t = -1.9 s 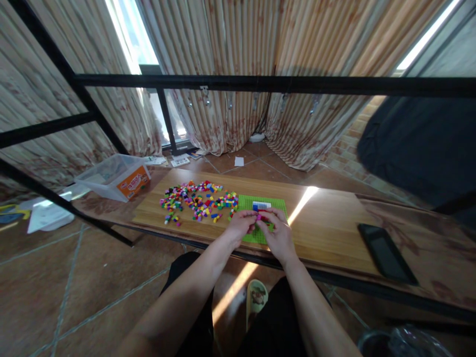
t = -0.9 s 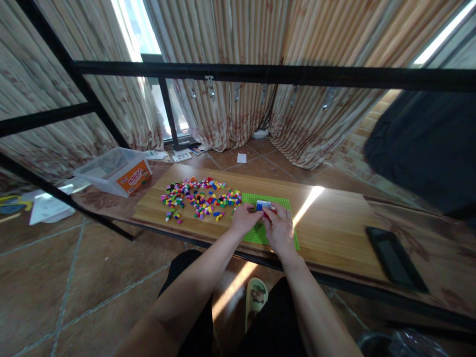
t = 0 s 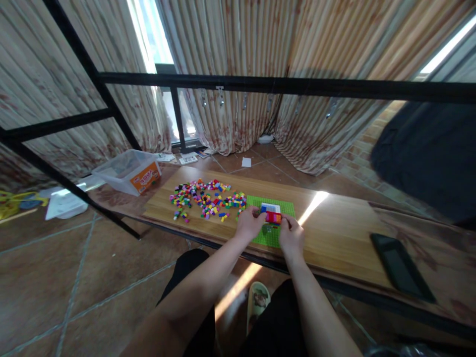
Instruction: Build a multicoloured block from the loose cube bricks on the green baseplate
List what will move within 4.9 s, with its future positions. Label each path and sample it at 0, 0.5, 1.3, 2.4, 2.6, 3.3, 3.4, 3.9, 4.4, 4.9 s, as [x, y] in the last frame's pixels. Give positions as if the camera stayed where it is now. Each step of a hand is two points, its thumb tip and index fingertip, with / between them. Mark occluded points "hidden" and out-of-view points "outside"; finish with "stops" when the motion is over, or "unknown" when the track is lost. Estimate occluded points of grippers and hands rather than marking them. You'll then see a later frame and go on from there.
small blue brick: hidden hidden hidden hidden hidden [224, 212] [233, 219] [235, 222] [237, 226] [242, 228]
left hand: [265, 214]/[261, 212] [207, 219]/[210, 215] [207, 201]/[210, 196] [202, 200]/[210, 195] [203, 201]/[207, 199] [227, 218]/[229, 215] [233, 225]/[238, 222] [242, 229]/[240, 228] [243, 229]/[240, 225] [247, 232]/[245, 229]
right hand: [285, 218]/[280, 216] [284, 221]/[281, 222] [284, 220]/[280, 224] [283, 219]/[280, 225] [284, 219]/[279, 225] [256, 220]/[255, 216] [245, 221]/[243, 217] [242, 227]/[239, 226] [251, 222]/[246, 225] [245, 226]/[245, 231]

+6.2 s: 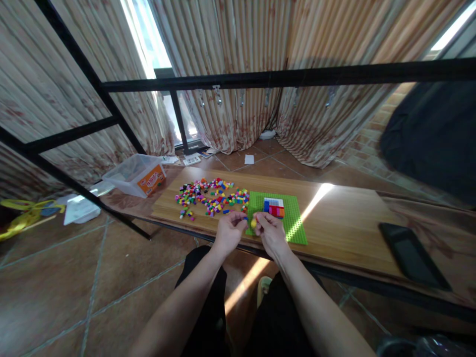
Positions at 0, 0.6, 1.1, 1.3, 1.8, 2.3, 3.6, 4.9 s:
small blue brick: [245, 219] [233, 225] hidden hidden hidden hidden [230, 218] [236, 287]
small yellow brick: [254, 223] [257, 330] [257, 330] hidden hidden hidden hidden hidden
small dark green brick: hidden hidden [231, 240] [229, 250] [221, 244] hidden [236, 221] hidden
left hand: [249, 223]/[248, 220] [236, 224]/[234, 221] [232, 242]/[232, 236] [230, 249]/[231, 243] [223, 244]/[223, 240] [226, 209]/[225, 204] [230, 218]/[232, 216] [244, 292]/[241, 299]
right hand: [255, 215]/[253, 219] [240, 225]/[241, 230] [243, 287]/[239, 292] unknown

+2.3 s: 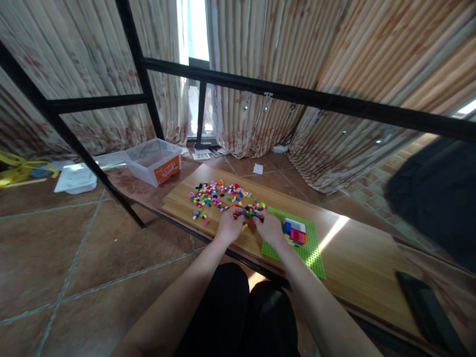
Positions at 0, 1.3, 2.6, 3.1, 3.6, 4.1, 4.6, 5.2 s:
small blue brick: hidden [253, 230] [266, 318] [245, 310] [251, 242] [242, 224] [252, 231] [253, 238]
small orange brick: hidden hidden hidden [250, 316] [256, 246] [246, 226] hidden hidden
small dark green brick: hidden [258, 235] hidden [307, 305] hidden hidden hidden hidden
left hand: [244, 218]/[244, 212] [255, 231]/[254, 229] [276, 327]/[270, 333] [257, 318]/[251, 319] [259, 247]/[256, 247] [248, 227]/[246, 226] [256, 235]/[257, 233] [254, 238]/[256, 238]
right hand: [256, 217]/[254, 218] [253, 236]/[251, 228] [282, 333]/[274, 328] [308, 310]/[302, 299] [262, 233]/[258, 232] [257, 220]/[254, 220] [256, 234]/[253, 235] [273, 238]/[270, 240]

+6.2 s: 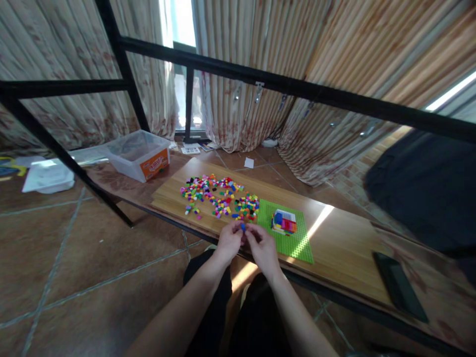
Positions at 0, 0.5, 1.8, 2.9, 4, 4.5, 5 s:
small blue brick: [243, 227] [251, 234] hidden [281, 218] stops
left hand: [245, 231]/[247, 223] [248, 235]/[253, 231] [248, 240]/[247, 227] [247, 240]/[249, 231] [248, 241]/[251, 234] stops
right hand: [250, 231]/[246, 225] [250, 238]/[248, 230] [244, 212]/[237, 210] [286, 228]/[282, 223] [287, 219]/[290, 216] stops

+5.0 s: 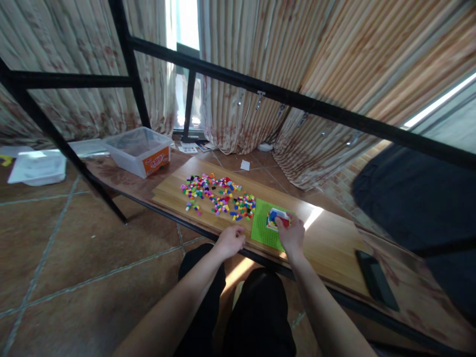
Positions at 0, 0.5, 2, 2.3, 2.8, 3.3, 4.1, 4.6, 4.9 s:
small lime green brick: hidden hidden [248, 228] [247, 229] [249, 232] [251, 235] [274, 219] stops
left hand: [244, 237]/[247, 232] [243, 239]/[247, 236] [243, 236]/[247, 231] [243, 235]/[247, 231] [245, 231]/[248, 236] [253, 234]/[251, 241] [249, 236]/[250, 240] stops
right hand: [278, 217]/[284, 213] [248, 219]/[246, 219] [257, 233]/[254, 229] [249, 231]/[248, 227] [247, 232]/[245, 232] [250, 238]/[248, 234] [275, 221]/[272, 217] stops

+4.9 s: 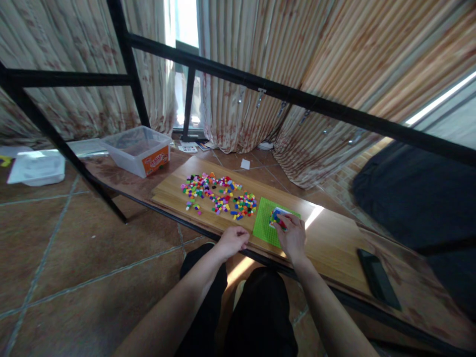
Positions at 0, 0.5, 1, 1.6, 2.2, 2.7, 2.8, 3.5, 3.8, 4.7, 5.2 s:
left hand: [248, 236]/[250, 239] [249, 237]/[250, 239] [249, 236]/[249, 239] [248, 237]/[249, 239] [248, 237]/[249, 240] [248, 237]/[249, 239] [248, 237]/[249, 239] [247, 237]/[249, 239] [248, 236]/[249, 239] [247, 243]/[248, 247] [249, 286]/[251, 294]
right hand: [276, 221]/[276, 216] [268, 222]/[264, 223] [265, 221]/[261, 220] [281, 219]/[277, 216] [279, 221]/[273, 218] [278, 220]/[274, 218] [278, 218]/[275, 217] [280, 220]/[276, 219] [280, 223]/[275, 217] [277, 263]/[273, 253] [250, 301]/[243, 299]

